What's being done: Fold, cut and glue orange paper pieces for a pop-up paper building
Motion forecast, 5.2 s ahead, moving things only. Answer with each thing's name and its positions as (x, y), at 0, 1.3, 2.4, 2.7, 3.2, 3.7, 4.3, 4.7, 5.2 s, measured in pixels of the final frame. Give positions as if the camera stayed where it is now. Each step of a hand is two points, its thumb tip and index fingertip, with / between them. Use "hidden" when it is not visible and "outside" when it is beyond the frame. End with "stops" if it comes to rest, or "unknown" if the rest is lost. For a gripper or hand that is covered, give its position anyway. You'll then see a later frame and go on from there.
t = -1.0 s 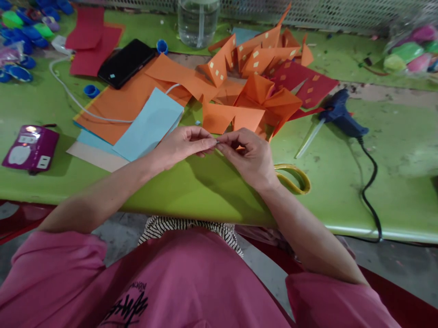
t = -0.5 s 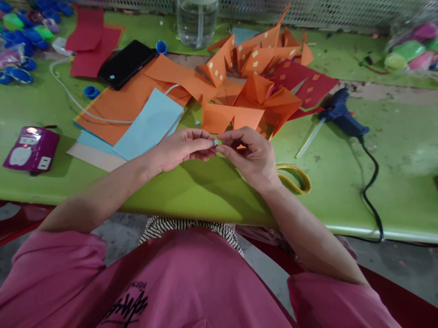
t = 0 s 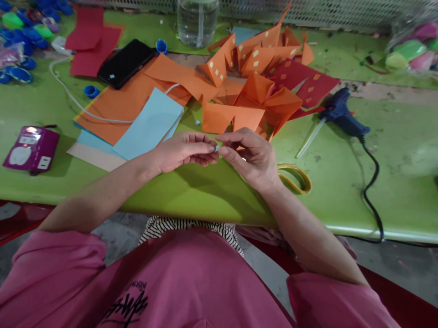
blue hot glue gun: (340, 111) (353, 113) (366, 156) (353, 158) (272, 129) (261, 120) (253, 129) stops
folded orange paper piece with slit: (233, 118) (233, 118) (233, 118) (233, 118) (230, 111) (235, 108) (227, 123) stops
light blue paper sheet: (149, 124) (149, 131) (130, 98) (132, 113) stops
tiny light blue paper square: (217, 148) hidden hidden hidden hidden (205, 150) stops
left hand: (217, 147)/(216, 150) (148, 123)/(133, 113) (130, 86)/(127, 77) (197, 104)/(195, 83) (206, 106)/(208, 98) (206, 114)/(211, 114) (210, 112)/(215, 102) (211, 115)/(215, 105) (212, 115)/(215, 104)
right hand: (218, 148)/(213, 141) (340, 138)/(349, 124) (351, 177)/(327, 176) (324, 180)/(306, 175) (256, 147)/(252, 147) (244, 138)/(236, 141) (237, 141)/(236, 146) (238, 141)/(238, 151) (236, 143)/(243, 157)

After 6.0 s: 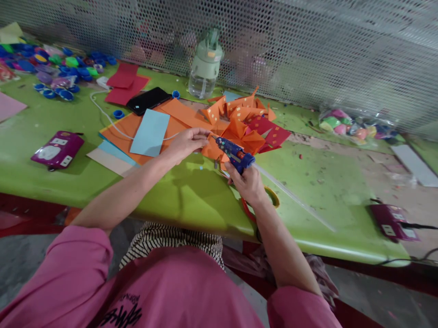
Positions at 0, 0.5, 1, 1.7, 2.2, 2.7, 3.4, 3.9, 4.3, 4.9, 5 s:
blue hot glue gun: (235, 155) (234, 156) (242, 153) (255, 176) (247, 173) stops
folded orange paper piece with slit: (220, 149) (220, 150) (220, 148) (212, 123) (211, 122) (212, 125) (214, 136) (212, 136) (213, 139) stops
tiny light blue paper square: (201, 168) (201, 168) (201, 168) (201, 168) (201, 168) (202, 169) (214, 130) stops
left hand: (209, 142)/(211, 135) (208, 142)/(212, 136) (207, 141)/(210, 134) (193, 119)/(194, 112) (189, 120)/(193, 112) (193, 122)/(195, 114) (205, 133)/(209, 124) (207, 133)/(210, 125) (208, 135)/(210, 127) stops
right hand: (224, 162)/(229, 173) (223, 163)/(226, 170) (230, 162)/(234, 165) (251, 187)/(262, 184) (208, 167)/(207, 168) (204, 169)/(203, 169) (213, 126)/(221, 127) (215, 129)/(214, 128) stops

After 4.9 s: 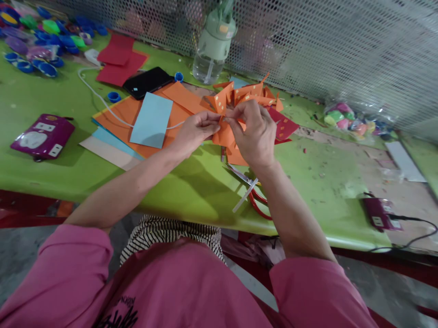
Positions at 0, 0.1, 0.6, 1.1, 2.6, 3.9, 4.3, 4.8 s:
blue hot glue gun: (272, 171) (272, 171) (272, 171) (272, 171) (272, 171) (274, 152) (249, 147) (247, 149)
folded orange paper piece with slit: (225, 132) (225, 132) (224, 129) (225, 127) (221, 95) (235, 124) stops
tiny light blue paper square: (224, 118) (224, 117) (221, 115) hidden (195, 88) (215, 114) stops
left hand: (220, 126)/(221, 120) (220, 127)/(222, 120) (219, 123)/(220, 117) (218, 126)/(221, 118) (198, 95)/(200, 90) (213, 126)/(218, 118) stops
right hand: (226, 118)/(227, 116) (227, 118)/(227, 115) (233, 124)/(224, 114) (229, 134)/(218, 118) (227, 139)/(224, 141) (251, 162)/(245, 160) (233, 155)/(231, 159) (232, 156)/(234, 161)

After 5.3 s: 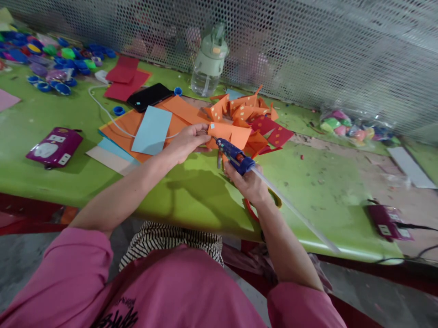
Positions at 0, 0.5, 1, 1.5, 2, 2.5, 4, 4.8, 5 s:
blue hot glue gun: (236, 157) (236, 157) (237, 158) (268, 175) (249, 195) stops
folded orange paper piece with slit: (229, 135) (229, 134) (229, 134) (224, 122) (215, 110) (214, 106) (215, 117) stops
tiny light blue paper square: (212, 126) (213, 126) (212, 125) (205, 114) (193, 103) (192, 99) (204, 111) stops
tiny light blue paper square: (199, 151) (199, 151) (199, 151) (199, 151) (199, 151) (198, 150) (212, 121) (211, 125) (208, 126)
left hand: (211, 137)/(215, 130) (212, 137)/(216, 130) (211, 137)/(216, 130) (205, 126)/(209, 118) (198, 115)/(202, 105) (195, 114)/(200, 101) (205, 123)/(209, 116) (206, 125)/(209, 118) (207, 125)/(211, 119)

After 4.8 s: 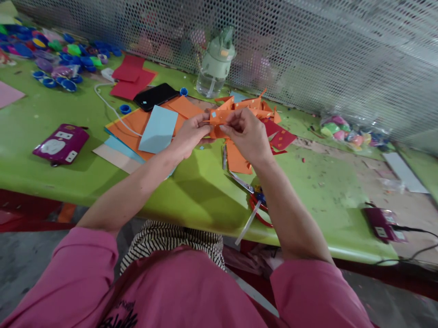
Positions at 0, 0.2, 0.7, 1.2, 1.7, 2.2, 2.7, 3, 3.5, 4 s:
blue hot glue gun: (260, 196) (260, 196) (260, 196) (260, 196) (260, 196) (260, 196) (279, 191) (312, 181) (263, 162) (256, 160)
folded orange paper piece with slit: (224, 122) (224, 119) (225, 120) (230, 119) (230, 116) (222, 112) (231, 122) (233, 125) (240, 133) (240, 133)
tiny light blue paper square: (214, 115) (215, 114) (217, 117) (212, 114) (207, 109) (202, 104) (210, 113) (213, 114) (221, 119) (221, 120)
tiny light blue paper square: (220, 127) (218, 128) (217, 126) (216, 125) (212, 120) (206, 114) (214, 123) (216, 125) (222, 131) (222, 131)
left hand: (214, 127)/(217, 119) (215, 126)/(219, 120) (217, 127)/(222, 120) (213, 125)/(216, 118) (209, 120)/(211, 114) (204, 118)/(206, 109) (210, 128)/(213, 119) (213, 129)/(214, 121) (217, 135)/(221, 126) (217, 135)/(221, 125)
right hand: (222, 127)/(227, 123) (221, 128)/(228, 125) (219, 126)/(229, 124) (226, 125)/(239, 127) (226, 160)/(232, 161) (254, 178)/(253, 171) (275, 201)/(278, 184) (283, 185)/(277, 184) (247, 168)/(242, 167) (243, 167)/(241, 170)

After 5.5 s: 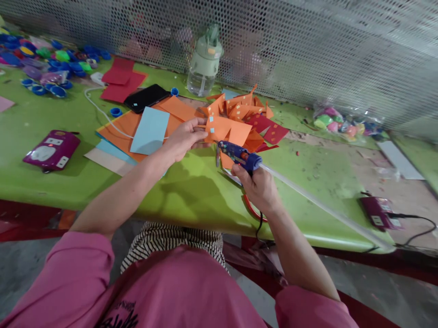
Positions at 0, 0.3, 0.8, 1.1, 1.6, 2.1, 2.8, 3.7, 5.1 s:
blue hot glue gun: (240, 156) (241, 156) (240, 155) (239, 156) (260, 180) stops
folded orange paper piece with slit: (229, 130) (229, 130) (229, 131) (228, 131) (230, 132) (219, 113) (208, 101) (212, 106) (218, 113)
tiny light blue paper square: (211, 119) (212, 119) (212, 120) (211, 120) (211, 119) (197, 103) (186, 92) (191, 96) (197, 103)
tiny light blue paper square: (212, 130) (212, 130) (212, 131) (212, 131) (212, 130) (200, 115) (191, 104) (196, 109) (201, 114)
tiny light blue paper square: hidden hidden hidden hidden hidden hidden hidden (200, 145) (207, 140)
left hand: (208, 134)/(211, 124) (208, 134)/(211, 125) (208, 135)/(211, 126) (208, 135)/(211, 125) (208, 134)/(211, 126) (198, 121)/(201, 110) (188, 110)/(192, 97) (193, 115)/(198, 103) (198, 119)/(200, 106)
right hand: (232, 163)/(232, 167) (232, 163)/(231, 165) (232, 163)/(232, 167) (231, 163)/(231, 166) (249, 189)/(260, 172) (268, 187)/(273, 175) (196, 145)/(195, 144) (199, 147)/(203, 150) (205, 141)/(209, 145)

